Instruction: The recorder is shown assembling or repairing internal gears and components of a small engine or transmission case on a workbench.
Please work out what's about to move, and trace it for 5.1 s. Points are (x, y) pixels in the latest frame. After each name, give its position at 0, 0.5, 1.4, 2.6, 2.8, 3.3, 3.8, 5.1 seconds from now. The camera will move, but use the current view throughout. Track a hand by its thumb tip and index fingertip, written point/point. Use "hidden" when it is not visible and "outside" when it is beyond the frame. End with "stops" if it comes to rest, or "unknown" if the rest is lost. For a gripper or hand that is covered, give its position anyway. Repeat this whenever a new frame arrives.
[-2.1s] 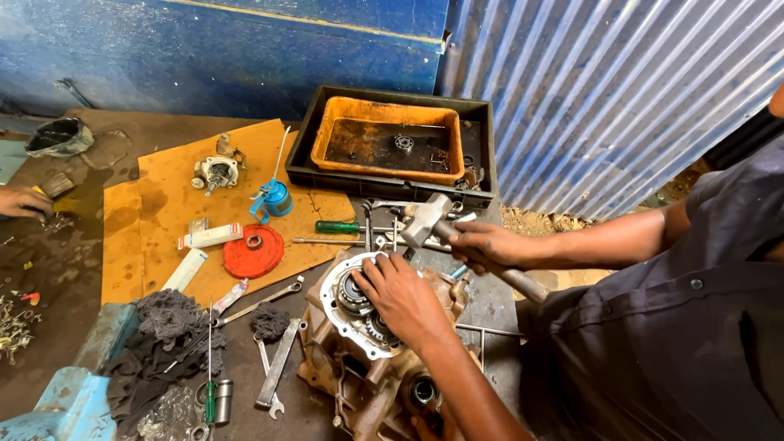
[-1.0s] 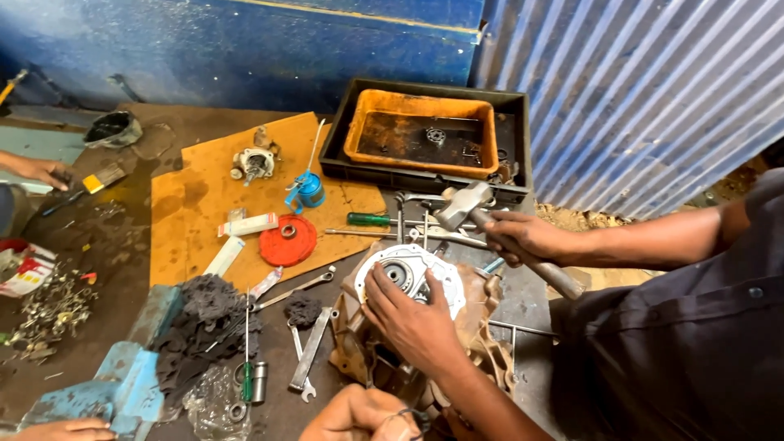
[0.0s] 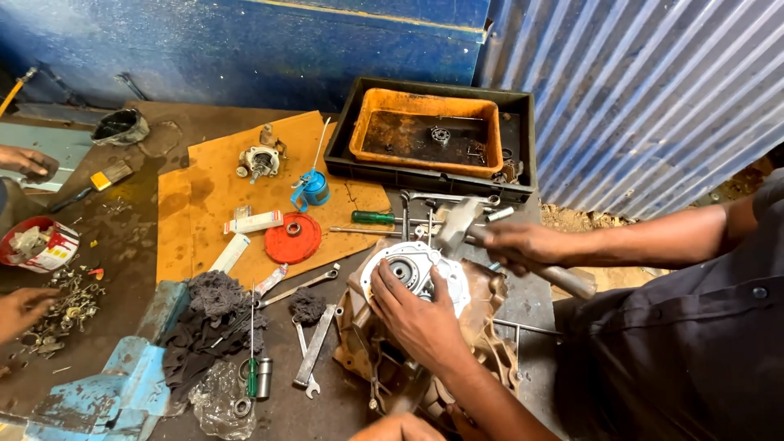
right hand: (416, 303)/(385, 263) (479, 252)/(472, 262) (465, 285)/(466, 267) (412, 316)/(381, 274) (412, 311)/(382, 271) (403, 327)/(374, 281) (449, 263)/(400, 266) (488, 239)/(475, 242)

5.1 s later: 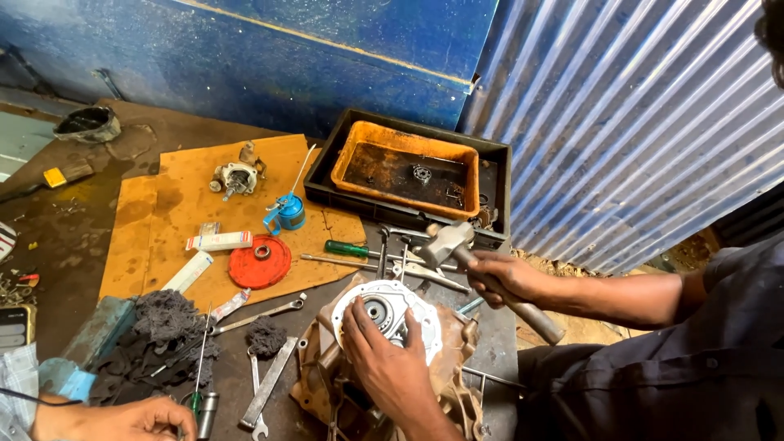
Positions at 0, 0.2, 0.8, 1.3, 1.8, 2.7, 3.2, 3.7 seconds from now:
right hand: (472, 269)/(459, 270) (388, 353)/(381, 313) (391, 346)/(360, 301) (388, 348)/(361, 301) (392, 343)/(364, 298) (393, 348)/(360, 304) (403, 343)/(370, 301) (407, 340)/(374, 303)

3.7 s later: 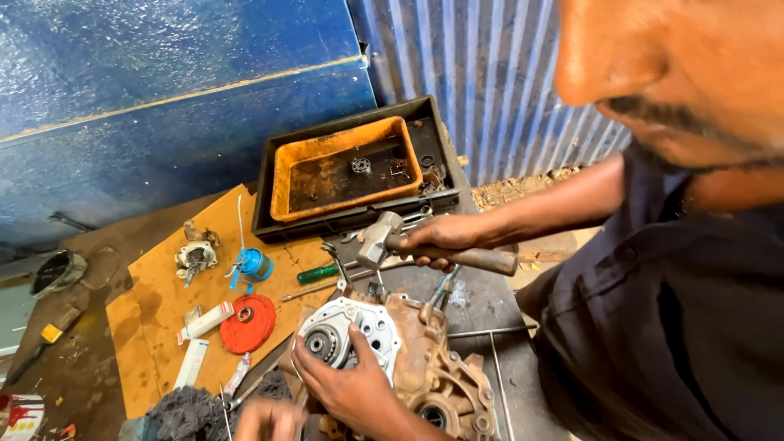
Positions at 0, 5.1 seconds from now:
right hand: (361, 354)/(305, 337) (386, 270)/(391, 285)

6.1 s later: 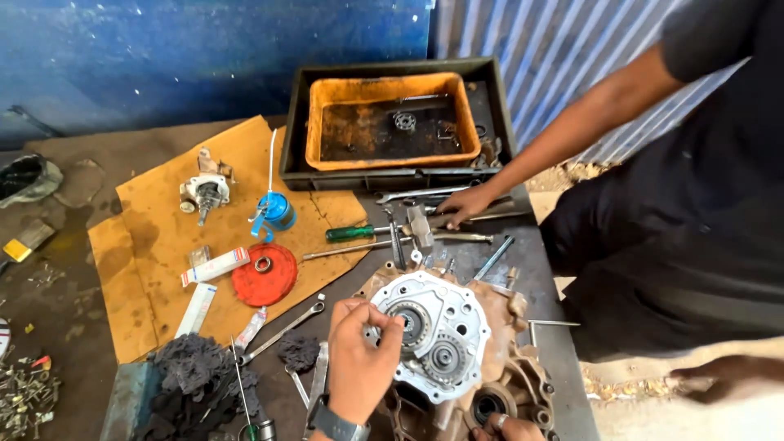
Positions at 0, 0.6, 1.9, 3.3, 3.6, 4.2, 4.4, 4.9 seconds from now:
left hand: (399, 321)/(383, 330) (404, 322)/(387, 328) (410, 332)/(411, 318) (397, 328)/(393, 321) (392, 331)/(395, 324) (397, 331)/(392, 322) (401, 339)/(405, 324) (367, 297)/(368, 289)
right hand: (477, 431)/(490, 435) (477, 421)/(488, 420) (484, 427)/(491, 421) (413, 319)/(425, 308) (415, 318)/(426, 306) (424, 345)/(429, 330) (427, 404)/(426, 369) outside/(489, 438)

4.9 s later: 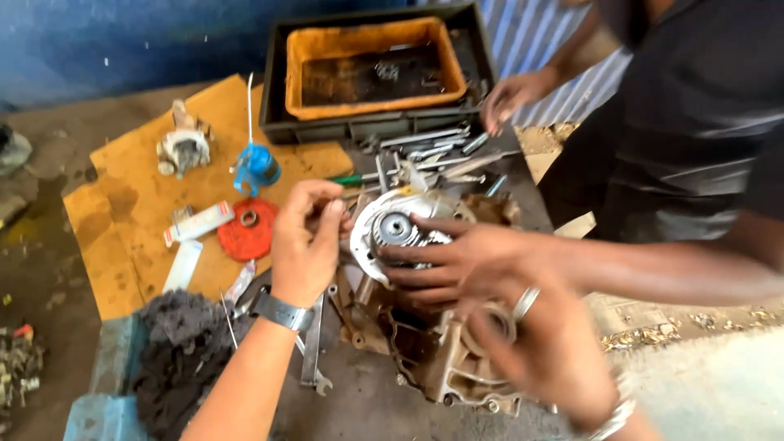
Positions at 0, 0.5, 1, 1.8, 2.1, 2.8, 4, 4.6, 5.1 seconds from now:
dark metal synchronizer ring: (490, 323) (433, 262) (403, 229) (411, 241) (412, 241) (410, 239) (415, 246) (392, 246) (392, 247)
left hand: (342, 203)/(342, 195) (371, 240)/(373, 231) (374, 252)/(375, 244) (382, 260)/(379, 246) (385, 257)/(383, 252) (387, 251)/(385, 250) (384, 259)/(373, 260) (368, 250)/(370, 253) (370, 251)/(374, 256)
right hand: (470, 316)/(470, 301) (427, 231)/(417, 214) (436, 240)/(420, 212) (415, 256)/(414, 228) (416, 259)/(411, 233) (420, 255)/(415, 230) (414, 252)/(419, 243) (406, 253)/(387, 229) (403, 264)/(371, 226)

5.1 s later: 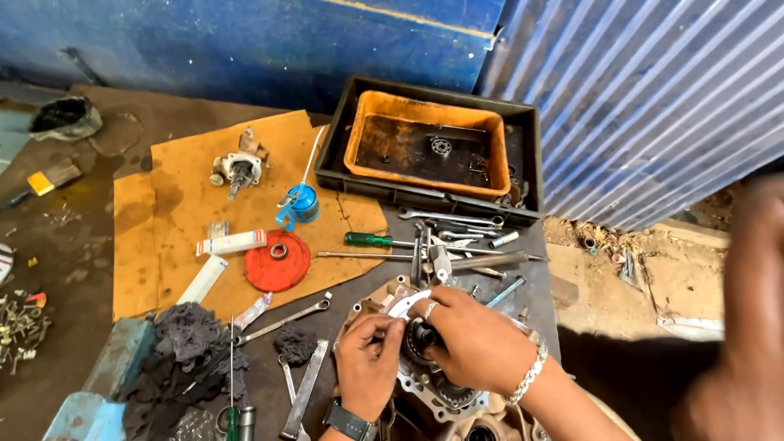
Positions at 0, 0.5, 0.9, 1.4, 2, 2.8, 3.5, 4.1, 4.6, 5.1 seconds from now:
dark metal synchronizer ring: (424, 337) (419, 333) (420, 333) (418, 335) hidden hidden (421, 336) (490, 298) (489, 336) (494, 332)
right hand: (429, 355)/(411, 313) (426, 351)/(409, 299) (423, 351)/(408, 300) (425, 357)/(410, 298) (429, 354)/(405, 299) (437, 351)/(392, 301) (435, 360)/(397, 300) (492, 322)/(477, 283) (491, 356)/(479, 322) (499, 342)/(489, 321)

